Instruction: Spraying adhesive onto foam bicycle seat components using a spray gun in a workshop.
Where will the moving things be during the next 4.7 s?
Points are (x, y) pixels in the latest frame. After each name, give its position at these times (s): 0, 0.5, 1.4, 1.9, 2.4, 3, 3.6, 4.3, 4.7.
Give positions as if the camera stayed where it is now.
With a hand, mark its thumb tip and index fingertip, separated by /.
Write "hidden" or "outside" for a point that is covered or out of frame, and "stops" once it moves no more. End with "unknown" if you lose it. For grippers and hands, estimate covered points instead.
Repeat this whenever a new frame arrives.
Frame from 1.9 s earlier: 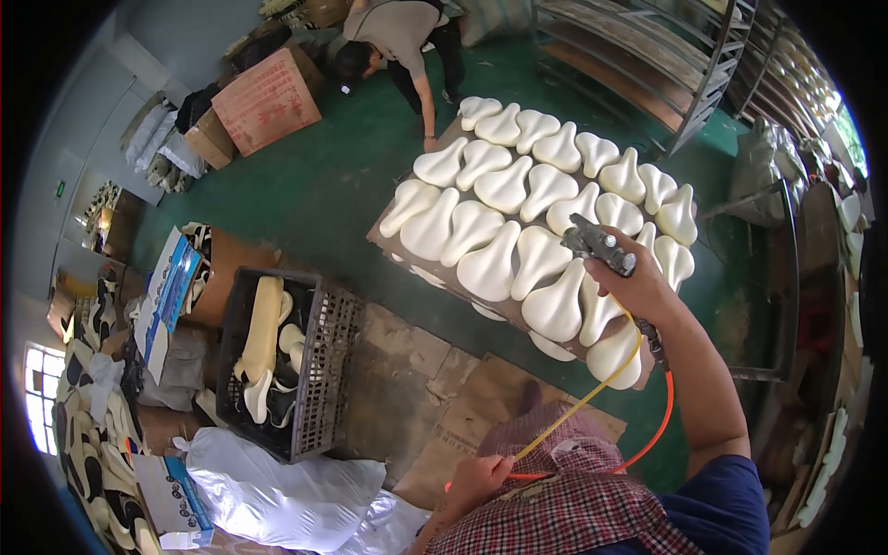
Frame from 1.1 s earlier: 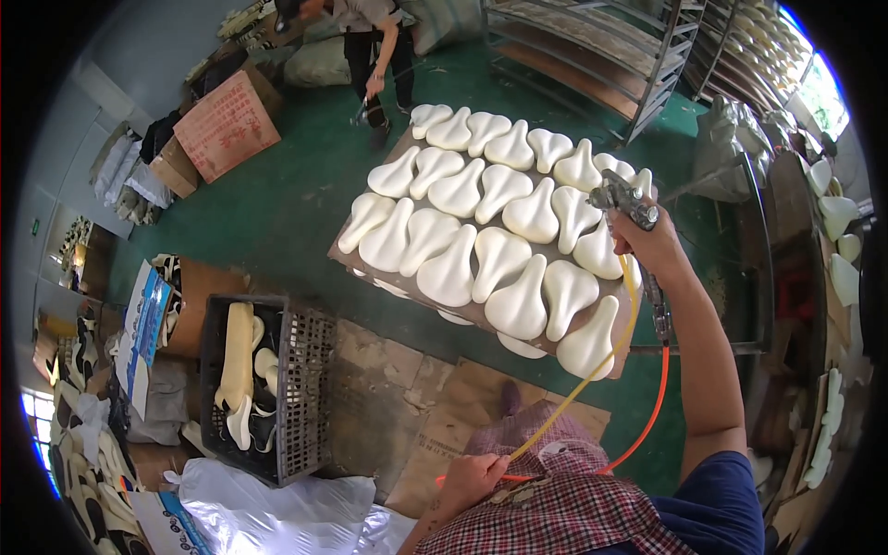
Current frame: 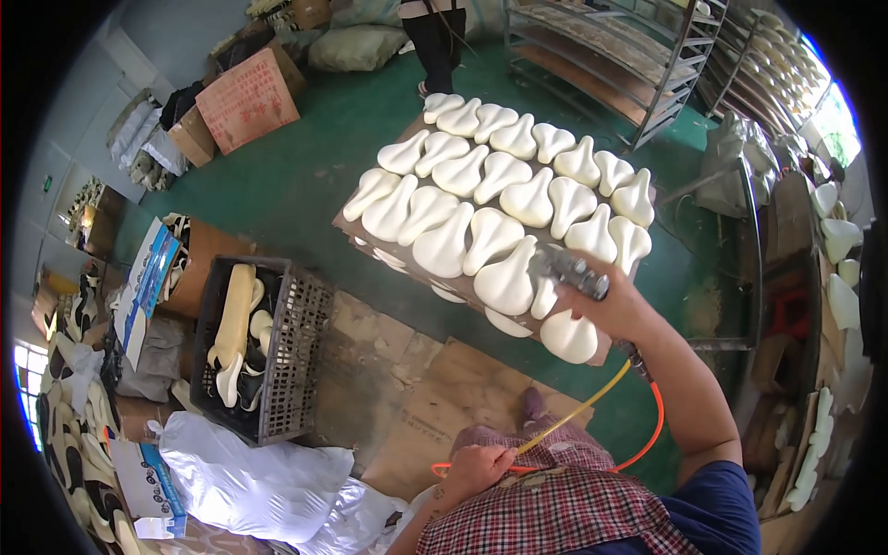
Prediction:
metal spray gun: (573, 273) (669, 216) (644, 293) (716, 281) (697, 325) (672, 368) (743, 285) (733, 336) (720, 367)
yellow and orange hoses: (579, 409) (632, 383) (618, 420) (639, 413) (633, 429) (634, 474) (687, 402) (684, 447) (677, 477)
left hand: (512, 453)/(502, 460) (556, 437)/(547, 442) (545, 487)/(533, 494) (561, 478)/(549, 483) (559, 489)/(547, 493) (568, 509)/(557, 510) (635, 471)/(623, 469) (623, 495)/(610, 500) (608, 526)/(598, 527)
right hand: (559, 292)/(560, 260) (658, 230)/(655, 213) (636, 309)/(632, 279) (702, 293)/(700, 273) (687, 342)/(684, 316) (661, 398)/(659, 362) (735, 293)/(731, 274) (727, 347)/(723, 320) (708, 392)/(706, 360)

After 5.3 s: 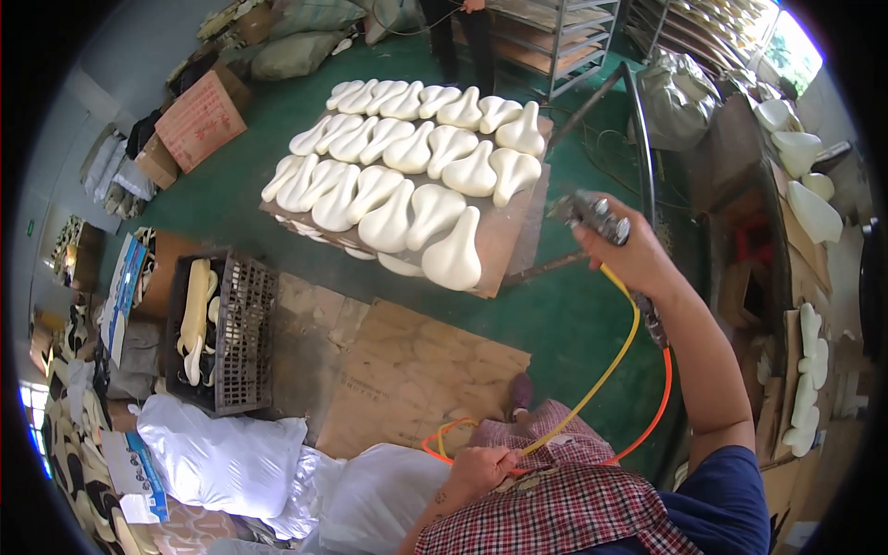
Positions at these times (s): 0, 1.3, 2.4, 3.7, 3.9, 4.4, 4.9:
metal spray gun: (591, 216) (586, 340) (769, 193) (773, 256) (775, 308) (736, 372) (752, 348)
yellow and orange hoses: (597, 388) (592, 445) (730, 334) (734, 267) (727, 291) (705, 333) (752, 307)
left hand: (518, 454)/(508, 458) (530, 485)/(518, 488) (670, 323)/(664, 323) (609, 190)/(591, 164) (610, 198)/(593, 165) (573, 192)/(558, 170) (548, 181)/(530, 158)
right hand: (581, 231)/(581, 204) (577, 360)/(575, 320) (773, 205)/(752, 183) (775, 260)/(768, 266) (773, 312)/(768, 314) (733, 376)/(734, 362) (747, 364)/(755, 339)

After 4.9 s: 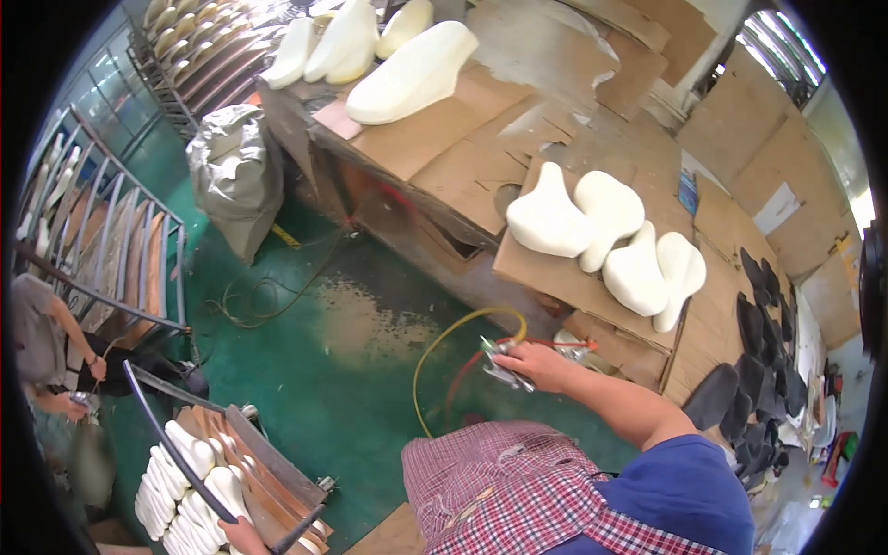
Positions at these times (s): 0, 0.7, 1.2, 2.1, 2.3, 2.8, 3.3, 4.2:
metal spray gun: (504, 365) (469, 317) (452, 293) (290, 268) (269, 266) (249, 297) (253, 307) (267, 294)
yellow and orange hoses: (451, 333) hidden hidden (314, 270) (292, 272) (271, 298) (278, 300) (290, 301)
wooden board of foam saddles: (191, 499) (191, 499) (191, 499) (226, 519) (219, 514) (203, 512) (193, 511) hidden
left hand: (238, 522)/(218, 520) (256, 512)/(246, 520) (259, 517)/(261, 525) (316, 528)/(314, 520) (320, 529)/(315, 522) (272, 554)/(265, 547) outside unknown
right hand: (519, 378)/(494, 360) (539, 346)/(534, 333) (454, 310)/(443, 292) (298, 283)/(298, 266) (273, 283)/(272, 266) (251, 310)/(249, 295) (255, 317)/(252, 307) (268, 305)/(268, 296)

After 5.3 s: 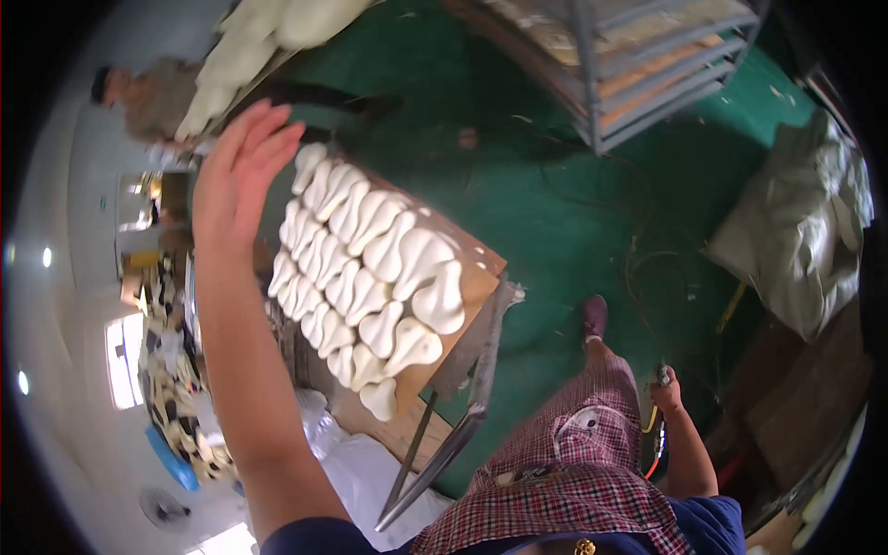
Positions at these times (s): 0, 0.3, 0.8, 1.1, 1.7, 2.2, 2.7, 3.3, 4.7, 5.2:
metal spray gun: (663, 376) (623, 356) (515, 397) (456, 414) (366, 432) (226, 358) (216, 309) (210, 318) (211, 345) (226, 361)
yellow and orange hoses: (652, 441) (650, 414) (560, 424) (513, 426) (380, 465) (242, 390) (229, 344) (221, 347) (229, 375) (234, 384)
left hand: (239, 114)/(268, 97) (270, 536)/(268, 524) outside (346, 554)/(348, 550) (322, 458)/(327, 457) (311, 432)/(312, 432) (271, 380)/(275, 381) (272, 374)/(275, 376) (275, 381)/(278, 381) (277, 386)/(281, 386)
right hand: (652, 387)/(658, 369) (614, 368)/(616, 343) (482, 456)/(483, 440) (488, 465)/(496, 449) (359, 439)/(369, 425) (226, 365)/(227, 350) (216, 315)/(218, 300) (211, 325)/(212, 311) (212, 348)/(214, 337) (225, 365)/(228, 354)

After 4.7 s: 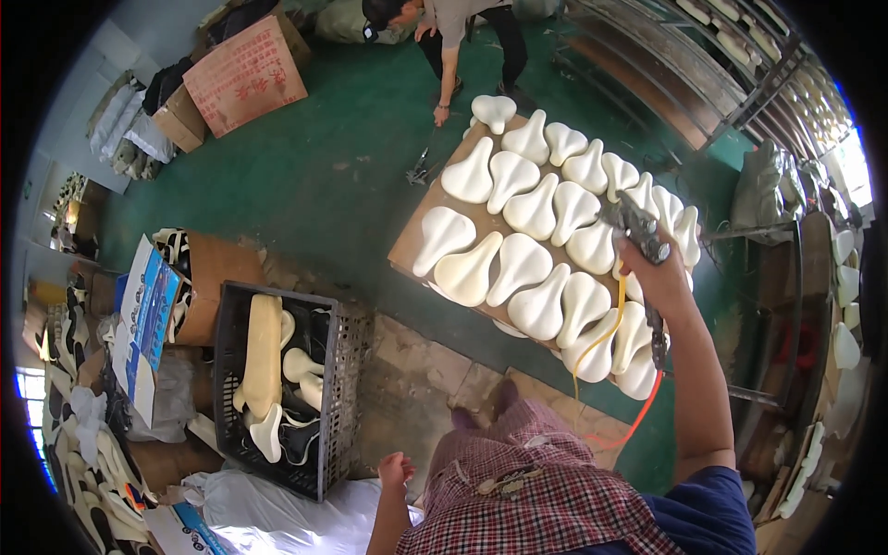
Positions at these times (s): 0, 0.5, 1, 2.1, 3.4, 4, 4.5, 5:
metal spray gun: (637, 228) (635, 280) (582, 387) (686, 307) (708, 351) (694, 423) (737, 360) (761, 336)
yellow and orange hoses: (597, 344) (607, 367) (572, 452) (649, 413) (671, 431) (659, 475) (686, 446) (714, 415)
left hand: (399, 454)/(400, 453) (412, 459)/(413, 458) (408, 491)/(411, 491) (466, 487)/(465, 486) (473, 480)/(471, 479) (473, 509)/(470, 506) (489, 517)/(489, 515) (532, 492)/(529, 491)
right hand: (619, 245)/(624, 217) (622, 299)/(624, 270) (578, 401)/(580, 362) (674, 327)/(674, 297) (697, 369)/(702, 337) (682, 446)/(687, 412) (725, 380)/(730, 350) (751, 352)/(754, 326)

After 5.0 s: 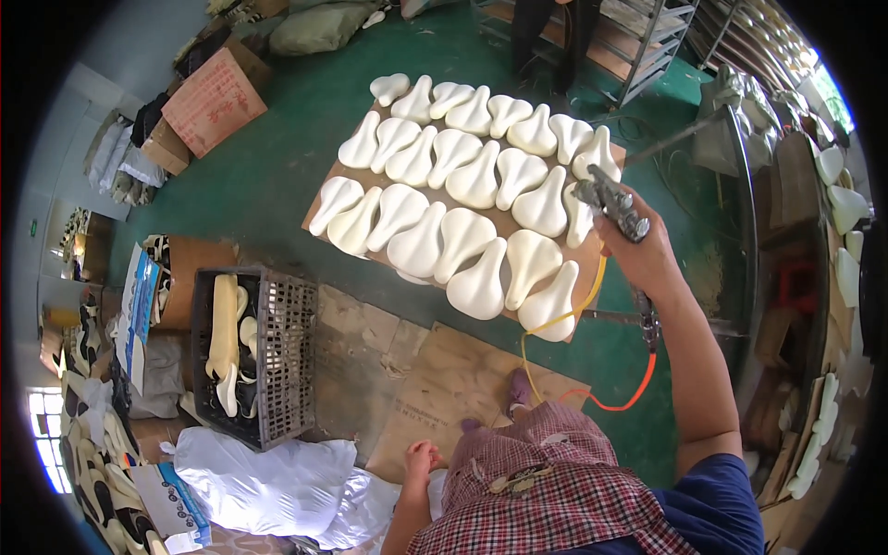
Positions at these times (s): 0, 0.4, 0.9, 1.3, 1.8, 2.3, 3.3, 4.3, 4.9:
metal spray gun: (612, 204) (600, 251) (547, 372) (597, 334) (674, 236) (646, 350) (641, 392) (698, 341) (684, 399)
yellow and orange hoses: (555, 326) (549, 347) (524, 414) (564, 401) (623, 342) (603, 406) (610, 438) (656, 391) (639, 439)
left hand: (427, 441)/(428, 441) (424, 448)/(424, 447) (414, 479)/(414, 478) (421, 479)/(422, 476) (459, 457)/(460, 455) (452, 469)/(452, 468) (463, 478)/(462, 477) (472, 469)/(472, 468) (460, 477)/(459, 475)
right hand: (593, 226)/(599, 193) (579, 277)/(585, 242) (540, 390)/(547, 348) (586, 353)/(591, 312) (657, 258)/(659, 225) (628, 374)/(632, 334) (631, 413)/(637, 368) (689, 354)/(692, 318) (665, 420)/(672, 382)

